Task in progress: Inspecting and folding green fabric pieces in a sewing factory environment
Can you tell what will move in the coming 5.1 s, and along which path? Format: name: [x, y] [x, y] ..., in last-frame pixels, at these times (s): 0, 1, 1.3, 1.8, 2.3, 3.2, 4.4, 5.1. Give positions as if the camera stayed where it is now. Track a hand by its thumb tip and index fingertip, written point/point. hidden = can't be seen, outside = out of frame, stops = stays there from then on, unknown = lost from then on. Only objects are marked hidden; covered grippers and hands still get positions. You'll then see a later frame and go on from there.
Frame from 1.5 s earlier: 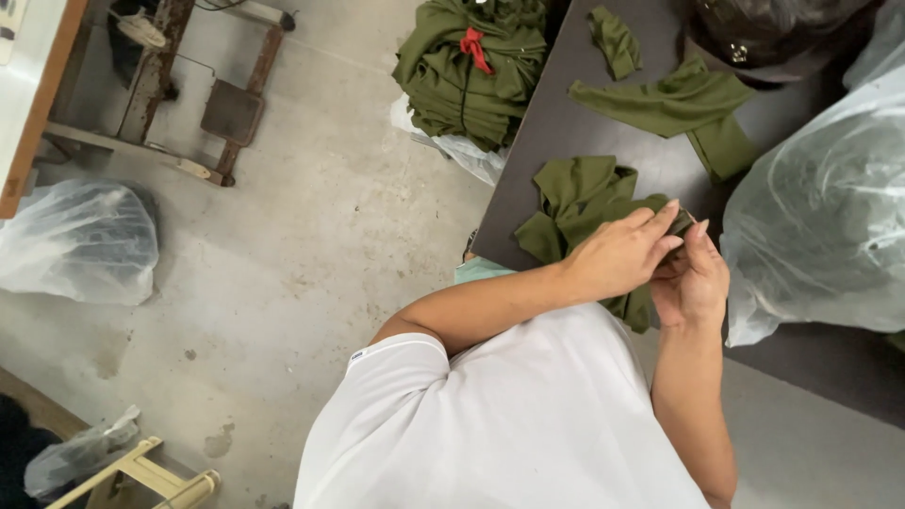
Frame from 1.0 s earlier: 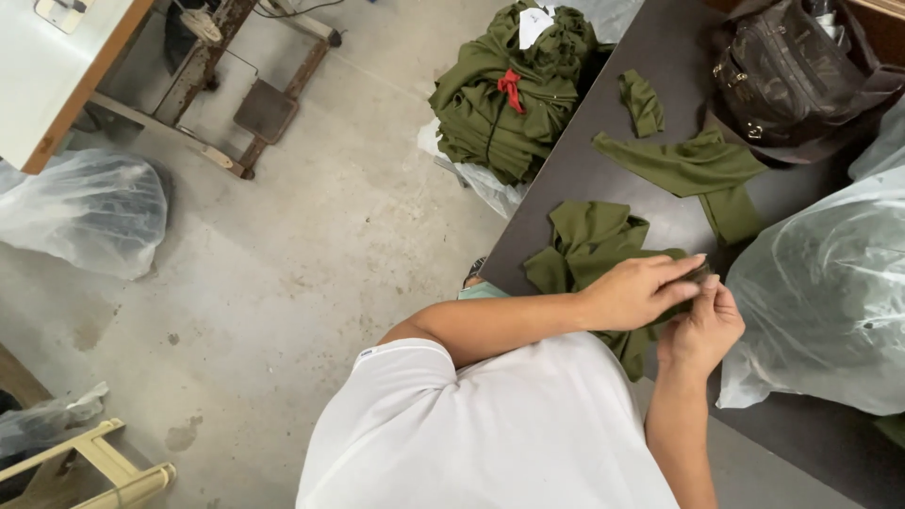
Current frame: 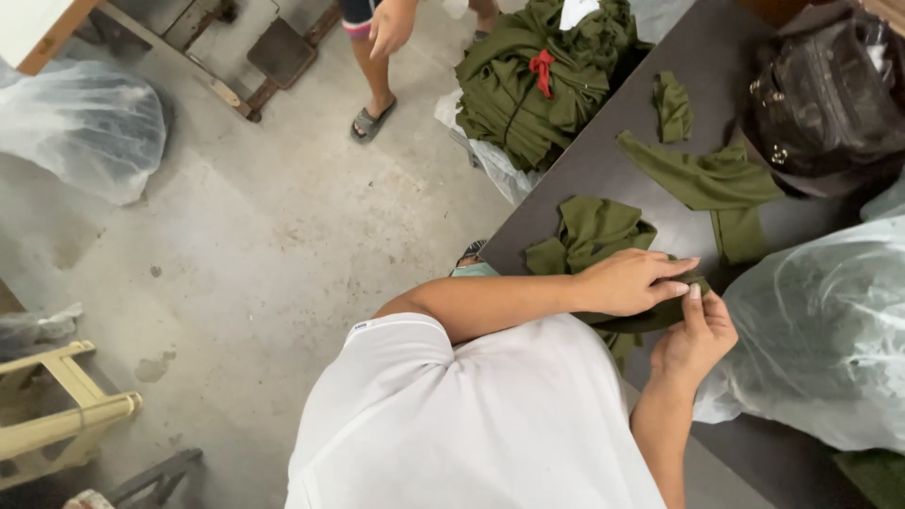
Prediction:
olive green garment: [601, 243] [603, 291] [647, 295] [554, 286] [583, 278] [601, 285] [597, 278] [561, 394]
small black thread snips: hidden [681, 259] [736, 282] [561, 222] [661, 242] [673, 249] hidden [588, 364]
left hand: [682, 287]/[698, 264] [683, 273]/[689, 261] [725, 294]/[732, 276] [576, 234]/[570, 220] [659, 251]/[672, 232] [672, 264]/[655, 257] [624, 271]/[616, 275] [568, 393]/[583, 379]
right hand: [700, 290]/[698, 288] [691, 264]/[691, 262] [746, 249]/[738, 258] [593, 219]/[589, 229] [678, 245]/[665, 242] [670, 279]/[664, 278] [637, 302]/[625, 297] [520, 435]/[547, 438]

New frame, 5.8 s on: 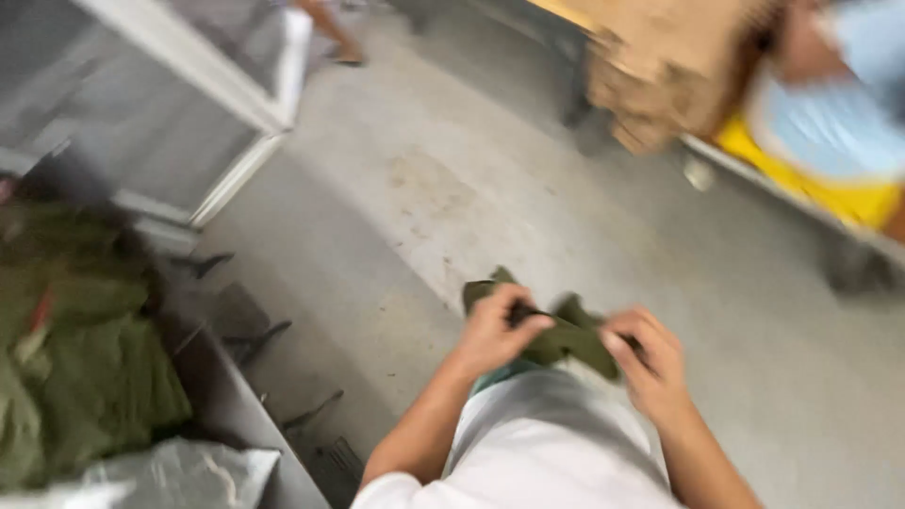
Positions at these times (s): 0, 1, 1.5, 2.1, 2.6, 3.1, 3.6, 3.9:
olive green garment: [563, 336] [642, 31] outside outside outside outside outside outside
small black thread snips: [522, 311] [597, 20] outside outside outside outside outside outside
left hand: [544, 316]/[528, 300] [612, 19]/[613, 13] outside outside outside outside outside outside
right hand: [603, 332]/[594, 332] [673, 7]/[670, 25] outside outside outside outside [728, 10]/[721, 14] [716, 38]/[707, 42]

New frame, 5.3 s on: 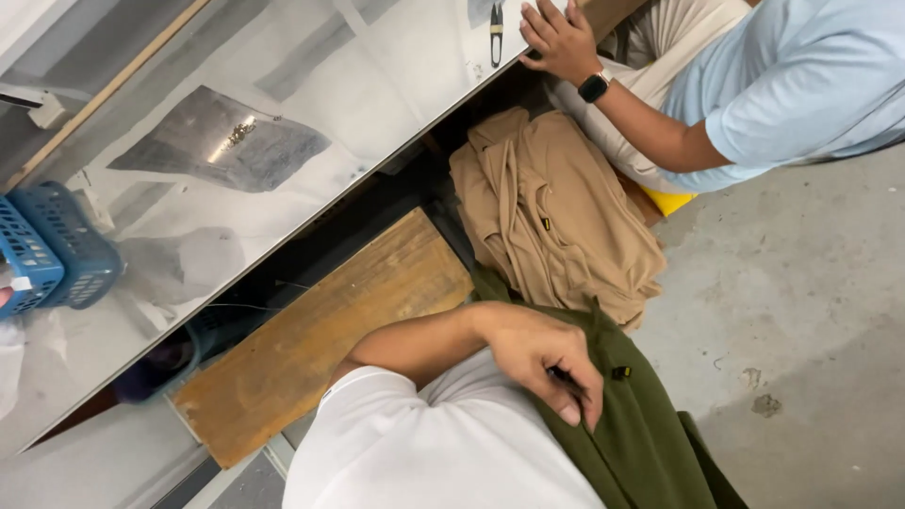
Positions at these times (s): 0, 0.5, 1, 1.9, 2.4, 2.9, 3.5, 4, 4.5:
olive green garment: [636, 431] [602, 425] [619, 428] [628, 428] [638, 438] [645, 433] [637, 412] [636, 409] [632, 406]
small black thread snips: [563, 376] [522, 351] [506, 309] [485, 302] [509, 293] [523, 274] [514, 264] [509, 258] [506, 256]
left hand: [567, 422]/[590, 426] [527, 392]/[545, 390] [522, 340]/[533, 340] [502, 327]/[509, 328] [526, 321]/[534, 322] [541, 300]/[539, 303] [533, 286]/[531, 289] [529, 278]/[525, 283] [526, 276]/[525, 280]

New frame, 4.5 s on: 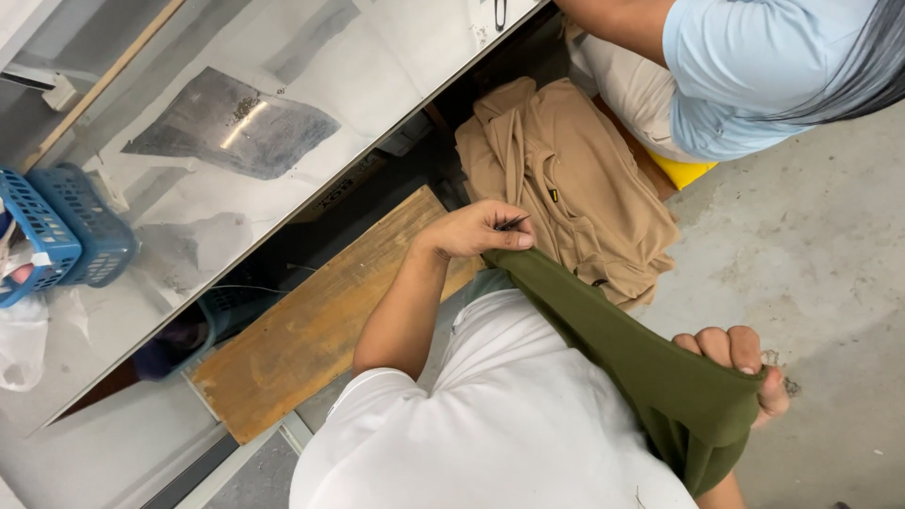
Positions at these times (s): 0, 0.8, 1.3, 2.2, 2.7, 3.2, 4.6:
olive green garment: [639, 368] [639, 361] [634, 356] [630, 350] [627, 344] [636, 343] [785, 401]
small black thread snips: [511, 223] [512, 217] [506, 211] [500, 217] [497, 216] [493, 218] [583, 333]
left hand: [531, 242]/[530, 248] [532, 237]/[531, 242] [529, 230]/[526, 235] [523, 234]/[519, 239] [517, 235]/[514, 240] [516, 236]/[518, 239] [619, 345]/[615, 328]
right hand: [775, 373]/[748, 382] [770, 361]/[744, 373] [762, 347]/[736, 366] [750, 333]/[723, 345] [741, 325]/[714, 343] [746, 320]/[716, 336] [861, 351]/[858, 371]

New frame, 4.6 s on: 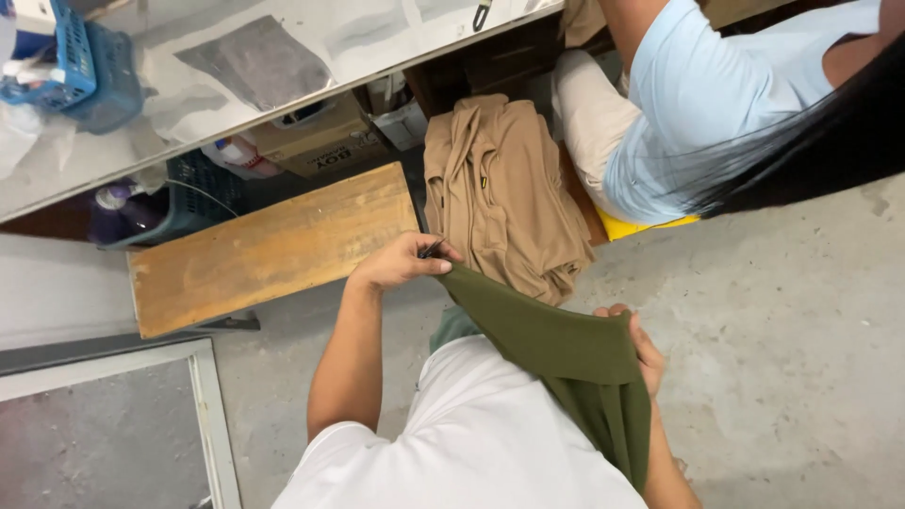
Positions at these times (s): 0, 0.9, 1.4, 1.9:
olive green garment: [566, 351] [566, 328] [562, 337] [554, 354]
left hand: [455, 271]/[460, 260] [445, 257]/[444, 245] [447, 255]/[445, 244] [462, 251]/[456, 249]
right hand: [631, 316]/[621, 328] [624, 289]/[616, 309] [624, 296]/[619, 322] [629, 356]/[618, 364]

